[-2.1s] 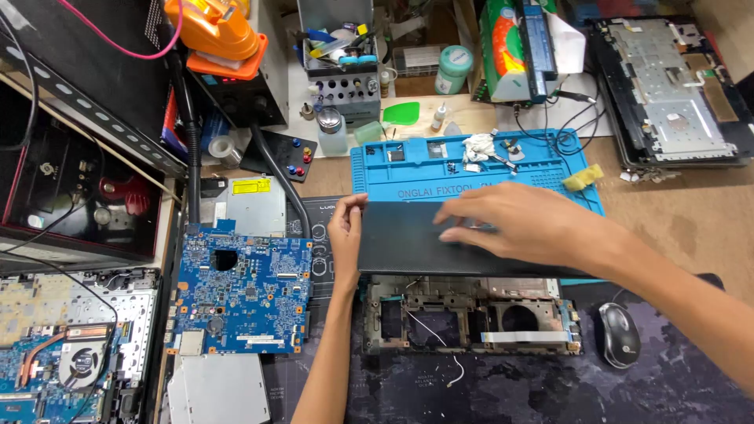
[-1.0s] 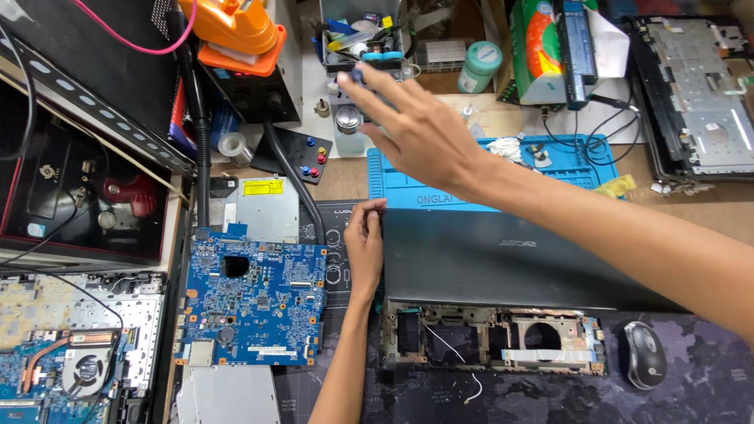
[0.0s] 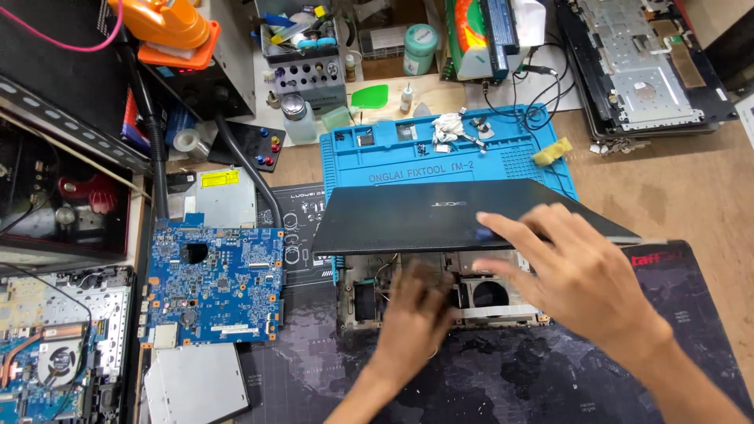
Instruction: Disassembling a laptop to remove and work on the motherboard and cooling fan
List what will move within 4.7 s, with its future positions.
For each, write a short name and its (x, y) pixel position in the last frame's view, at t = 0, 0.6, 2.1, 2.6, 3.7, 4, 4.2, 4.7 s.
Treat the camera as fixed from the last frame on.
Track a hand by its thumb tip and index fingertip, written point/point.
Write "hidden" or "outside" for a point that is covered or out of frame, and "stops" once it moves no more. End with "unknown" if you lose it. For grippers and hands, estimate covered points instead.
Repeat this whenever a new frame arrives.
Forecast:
black laptop chassis with screen: (445, 250) (443, 242) (431, 228) (429, 230) (433, 228) (429, 229) (431, 235) (503, 237)
black screwdriver with blue cap: (485, 233) (531, 221) (475, 99) (299, 35) (504, 172) (518, 139) (537, 162) outside
left hand: (460, 310)/(453, 280) (482, 331)/(479, 287) (329, 220)/(321, 195) (328, 221)/(322, 198) (329, 222)/(334, 205) (331, 222)/(335, 203) (333, 227)/(328, 203) (389, 255)/(385, 253)
right hand: (478, 271)/(486, 215) (516, 216)/(511, 202) (476, 119)/(492, 105) (316, 49)/(297, 18) (467, 173)/(468, 121) (481, 144)/(483, 128) (495, 149)/(497, 142) outside

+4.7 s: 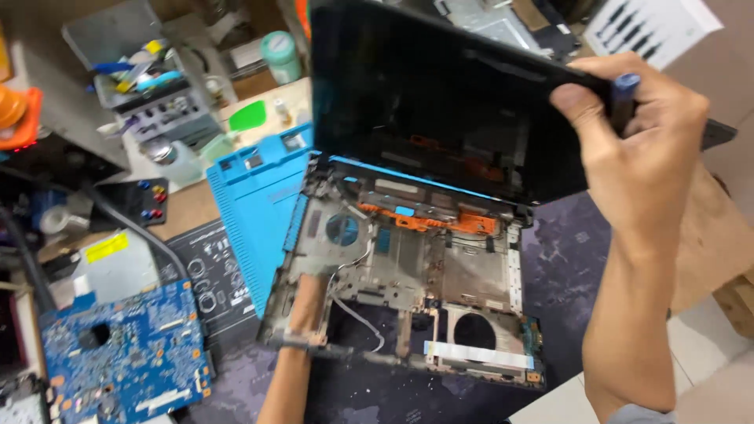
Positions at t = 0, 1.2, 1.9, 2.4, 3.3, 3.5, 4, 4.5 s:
black laptop chassis with screen: (424, 212) (605, 166) (567, 164) stops
black screwdriver with blue cap: (622, 108) outside (681, 72) (401, 167) (403, 191) stops
small square CPU chip: (295, 141) (295, 141) (295, 141) (295, 141) (295, 141) (295, 141) (298, 140) (284, 153)
left hand: (320, 265)/(317, 263) (428, 241)/(428, 221) (420, 234)/(425, 221) (331, 229)/(340, 214) (274, 245)/(288, 235) (275, 247)/(290, 239) (275, 246)/(290, 238) (263, 241)/(275, 228)
right hand: (563, 82)/(569, 82) (747, 85)/outside (654, 77)/(628, 81) (394, 167)/(391, 140) (323, 226)/(313, 215) (337, 160)/(331, 154) (306, 140)/(312, 143) (294, 152)/(292, 134)

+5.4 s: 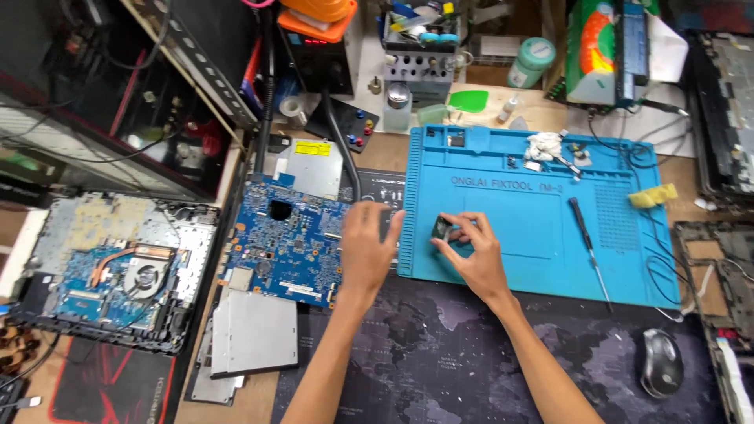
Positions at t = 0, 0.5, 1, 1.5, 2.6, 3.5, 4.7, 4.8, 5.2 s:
blue motherboard: (289, 244) (289, 239) (328, 250) (426, 228) (471, 244) stops
small square CPU chip: (443, 228) (443, 228) (461, 224) (501, 234) (534, 250) (469, 243) stops
left hand: (404, 215)/(391, 212) (357, 236)/(306, 200) (332, 256)/(329, 196) (399, 189)/(394, 173) (421, 210)/(418, 200) (438, 245)/(451, 231) (432, 254)/(456, 246) (433, 254)/(457, 245) (433, 249)/(457, 237)
right hand: (435, 241)/(443, 216) (436, 241)/(443, 214) (453, 232)/(461, 210) (508, 241)/(497, 225) (525, 262)/(537, 234) (467, 254)/(470, 234) (474, 252)/(474, 238) (474, 253)/(474, 239) (516, 232)/(517, 218)

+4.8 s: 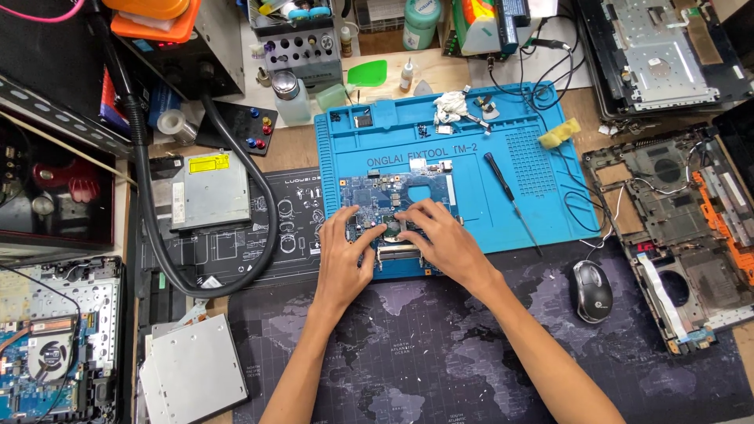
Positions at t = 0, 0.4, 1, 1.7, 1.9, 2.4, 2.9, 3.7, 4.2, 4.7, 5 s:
black screwdriver with blue cap: (510, 197) (510, 197) (426, 91) (256, 52) hidden hidden hidden hidden hidden hidden hidden
slim metal precision screwdriver: hidden hidden hidden hidden hidden hidden (358, 52) (461, 202) (417, 216) (405, 216) (407, 218)
left hand: (363, 245)/(384, 230) (361, 240)/(381, 222) (323, 190)/(338, 178) (325, 191)/(340, 180) (325, 188)/(339, 180) (326, 189)/(340, 178) (326, 189)/(340, 177) (332, 193)/(347, 185) (333, 200)/(347, 189) (401, 237)/(406, 232) (401, 239)/(401, 240)
right hand: (400, 234)/(398, 220) (436, 203)/(435, 188) (412, 107)/(430, 75) (265, 58)/(269, 45) (272, 75)/(268, 59) (311, 66)/(317, 29) (359, 40)/(363, 33) (457, 205)/(459, 197) (413, 226)/(410, 218) (400, 224)/(402, 226) (403, 224)/(403, 230)

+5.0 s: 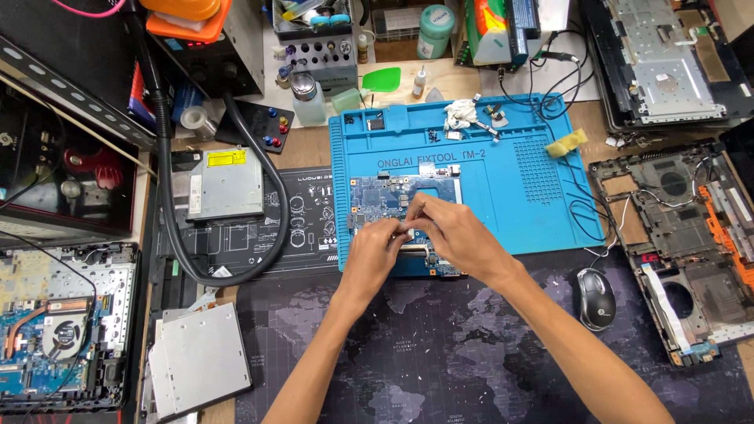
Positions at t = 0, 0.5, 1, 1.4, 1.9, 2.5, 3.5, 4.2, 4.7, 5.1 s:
slim metal precision screwdriver: (413, 217) (406, 228) (393, 232) (402, 221) (407, 225) (406, 230) (404, 233) (399, 238) (404, 225) (404, 230)
left hand: (407, 238)/(407, 238) (402, 237)/(413, 239) (392, 239)/(411, 238) (393, 233)/(409, 235) (396, 235)/(413, 232) (399, 237)/(410, 237) (400, 241)/(403, 247) (388, 240)/(397, 251) (389, 233)/(395, 242) (395, 239)/(398, 245)
right hand: (410, 221)/(409, 226) (408, 226)/(410, 233) (400, 233)/(397, 243) (405, 227)/(394, 221) (408, 224)/(407, 230) (410, 231)/(408, 233) (410, 228)/(405, 237) (408, 239)/(400, 245) (405, 227)/(404, 235) (407, 235)/(397, 232)

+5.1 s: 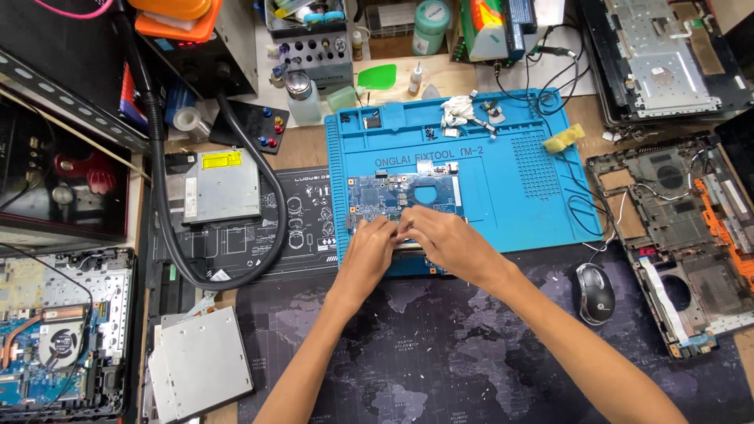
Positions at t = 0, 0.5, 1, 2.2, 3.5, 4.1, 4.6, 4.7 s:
slim metal precision screwdriver: (404, 228) (405, 229) (406, 229) (409, 216) (411, 213) (363, 82) (331, 53) (330, 48)
left hand: (395, 237)/(398, 243) (401, 237)/(399, 240) (393, 236)/(399, 243) (382, 229)/(397, 231) (390, 230)/(389, 230) (310, 202)/(327, 178) (320, 210)/(332, 182) (320, 207)/(333, 183)
right hand: (407, 233)/(397, 230) (409, 231)/(398, 232) (408, 228)/(407, 237) (407, 226)/(405, 228) (430, 201)/(425, 194) (366, 71)/(361, 73) (342, 55)/(331, 50) (347, 62)/(334, 47)

